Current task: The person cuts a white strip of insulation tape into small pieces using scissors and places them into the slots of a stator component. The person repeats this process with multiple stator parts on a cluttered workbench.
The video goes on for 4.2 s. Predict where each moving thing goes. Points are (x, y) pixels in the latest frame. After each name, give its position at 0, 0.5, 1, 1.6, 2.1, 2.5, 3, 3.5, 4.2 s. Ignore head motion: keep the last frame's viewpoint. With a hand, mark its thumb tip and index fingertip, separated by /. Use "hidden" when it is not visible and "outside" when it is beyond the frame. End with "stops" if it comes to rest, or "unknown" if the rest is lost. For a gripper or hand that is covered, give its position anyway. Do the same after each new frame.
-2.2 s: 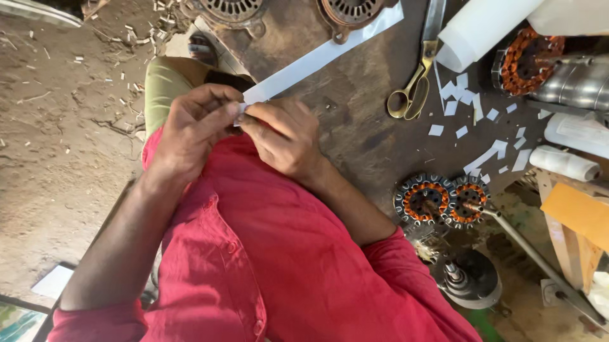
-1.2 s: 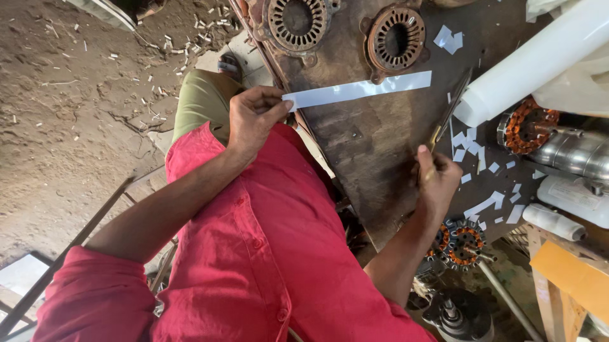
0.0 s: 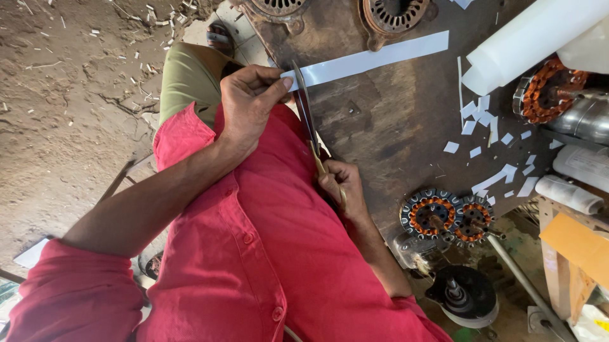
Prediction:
brass-handled scissors: (315, 152) (320, 153) (376, 135) (406, 128) (413, 132) stops
long white insulation strip: (366, 61) (373, 61) (383, 77) stops
small white insulation square: (289, 81) (295, 80) (356, 51) stops
small creased white insulation piece: hidden hidden (309, 72) (364, 99) (351, 95) (352, 100) (331, 105) (341, 139) (358, 180)
left hand: (286, 80)/(285, 75) (291, 79)/(290, 75) (306, 76)/(311, 62) (359, 102)/(372, 87) (342, 105)/(360, 83) (332, 77)/(353, 67) (334, 119)/(339, 99) (334, 146)/(339, 133) (332, 196)/(352, 182)
right hand: (323, 178)/(324, 189) (311, 177)/(327, 187) (352, 162)/(366, 159) (394, 165)/(399, 154) (395, 164)/(403, 148) (334, 137)/(345, 117) (342, 109)/(343, 101) (351, 132)/(342, 130) (364, 174)/(362, 172)

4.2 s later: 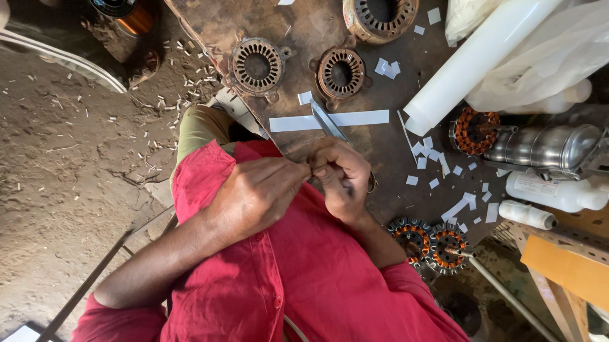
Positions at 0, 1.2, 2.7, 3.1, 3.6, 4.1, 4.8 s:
thin rusty slotted stator ring: (257, 66) (257, 66) (257, 66) (257, 66) (257, 66) (257, 66) (260, 80)
small creased white insulation piece: (310, 170) (306, 161) (300, 148) (299, 157) (301, 154) (294, 147) (313, 128)
left hand: (293, 185)/(303, 169) (300, 162)/(302, 153) (293, 150)/(291, 138) (294, 158)/(292, 149) (296, 152)/(293, 143) (295, 140)/(288, 139) (278, 111)/(281, 79)
right hand: (314, 165)/(315, 168) (309, 164)/(314, 161) (306, 147)/(310, 145) (304, 160)/(308, 153) (305, 160)/(307, 150) (306, 156)/(296, 144) (322, 131)/(323, 122)

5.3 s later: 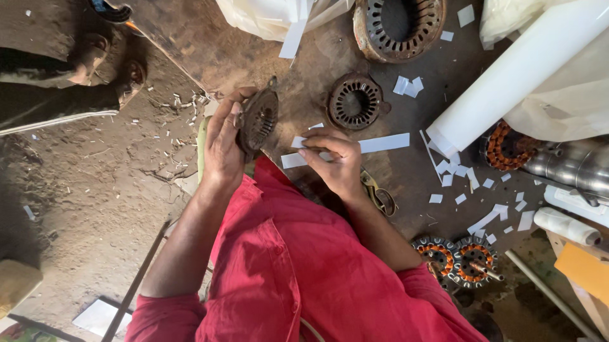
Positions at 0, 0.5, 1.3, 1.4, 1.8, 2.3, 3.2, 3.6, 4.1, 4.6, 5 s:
thin rusty slotted stator ring: (260, 121) (256, 121) (252, 124) (250, 125) (247, 127) (250, 126) (251, 132) (266, 131) (268, 126) (265, 123) (262, 117)
small creased white insulation piece: (299, 143) (278, 138) (274, 135) (273, 137) (274, 138) (275, 140) hidden hidden hidden hidden (277, 116)
left hand: (235, 105)/(254, 90) (231, 108)/(253, 95) (235, 115)/(256, 100) (233, 115)/(255, 101) (235, 118)/(255, 104) (238, 119)/(257, 104) (258, 138)/(272, 118) (264, 148)/(256, 111) (266, 140)/(261, 116) (268, 139)/(263, 117) (263, 136)/(256, 106)
right hand: (303, 153)/(305, 143) (284, 142)/(285, 141) (281, 145)/(281, 139) (283, 146)/(280, 140) (279, 143)/(293, 132) (277, 145)/(280, 141) (287, 131)/(294, 99) (289, 143)/(306, 123) (286, 139)/(302, 120) (285, 134)/(303, 119) (283, 131)/(295, 105)

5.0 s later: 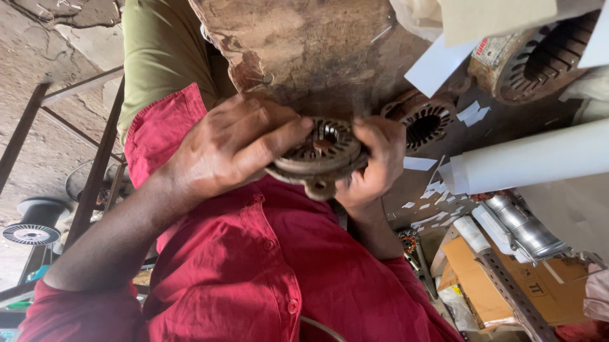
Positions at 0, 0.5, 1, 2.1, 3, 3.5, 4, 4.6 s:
brass-handled scissors: (374, 212) (374, 212) (374, 212) (374, 212) (379, 193) (376, 190) stops
thin rusty slotted stator ring: (319, 150) (357, 202) (382, 246) outside stops
small creased white insulation piece: (326, 131) (325, 136) (325, 141) (356, 271) hidden hidden hidden hidden
left hand: (288, 141)/(308, 116) (289, 161)/(327, 138) (313, 162)/(330, 146) (344, 283)/(352, 236) (340, 207)/(355, 193) (348, 221)/(363, 210) (334, 201)/(349, 199) (333, 203)/(346, 198)
right hand: (327, 157)/(359, 123) (338, 154)/(345, 152) (330, 146)/(333, 143) (352, 263)/(364, 285) (389, 213)/(404, 212) (393, 229)/(402, 229) (356, 254)/(362, 253) (300, 206)/(306, 201)

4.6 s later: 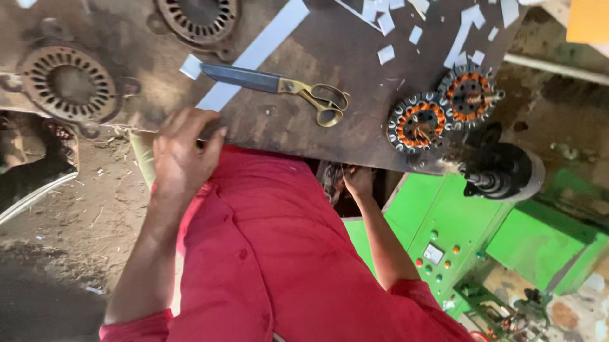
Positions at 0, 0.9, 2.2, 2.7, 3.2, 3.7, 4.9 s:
brass-handled scissors: (290, 86) (290, 86) (298, 113) (297, 144) (284, 159) (286, 154) (294, 149)
small creased white insulation piece: hidden (243, 138) (169, 107) (182, 123) (179, 126) (183, 125) (170, 133)
left hand: (220, 129)/(214, 116) (238, 135)/(227, 109) (165, 108)/(168, 92) (177, 133)/(175, 109) (190, 135)/(182, 118) (195, 135)/(189, 119) (157, 126)/(166, 115)
right hand: (343, 164)/(347, 155) (243, 128)/(215, 117) (327, 137)/(324, 137) (354, 152)/(324, 168) (330, 175)/(315, 181) (318, 181)/(311, 180) (345, 155)/(325, 170)

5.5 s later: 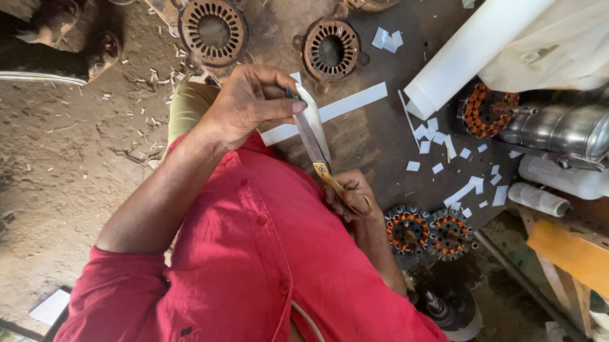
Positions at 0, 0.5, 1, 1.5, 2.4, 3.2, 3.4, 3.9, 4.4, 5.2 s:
brass-handled scissors: (323, 170) (322, 172) (374, 152) (379, 138) stops
thin rusty slotted stator ring: (213, 31) (213, 31) (213, 31) (213, 31) (242, 79) (251, 85) (251, 84) (247, 75) (248, 74) (273, 93)
small creased white insulation piece: (294, 98) (296, 99) (290, 103) (301, 157) (271, 101) (270, 105) (271, 101) hidden hidden hidden
left hand: (298, 107)/(299, 94) (299, 108)/(301, 97) (292, 93)/(294, 93) (301, 161)/(299, 159) (222, 62)/(233, 51) (241, 72)/(238, 56) (243, 76)/(237, 56) (246, 80)/(238, 57) (244, 77)/(246, 60) (281, 112)/(245, 66)
right hand: (351, 195)/(333, 201) (333, 201)/(332, 201) (357, 165)/(363, 162) (309, 145)/(305, 133) (276, 110)/(278, 101) (274, 108)/(278, 109) (276, 103)/(276, 106) (272, 112)/(271, 106) (273, 108)/(284, 86) (288, 119)/(296, 106)

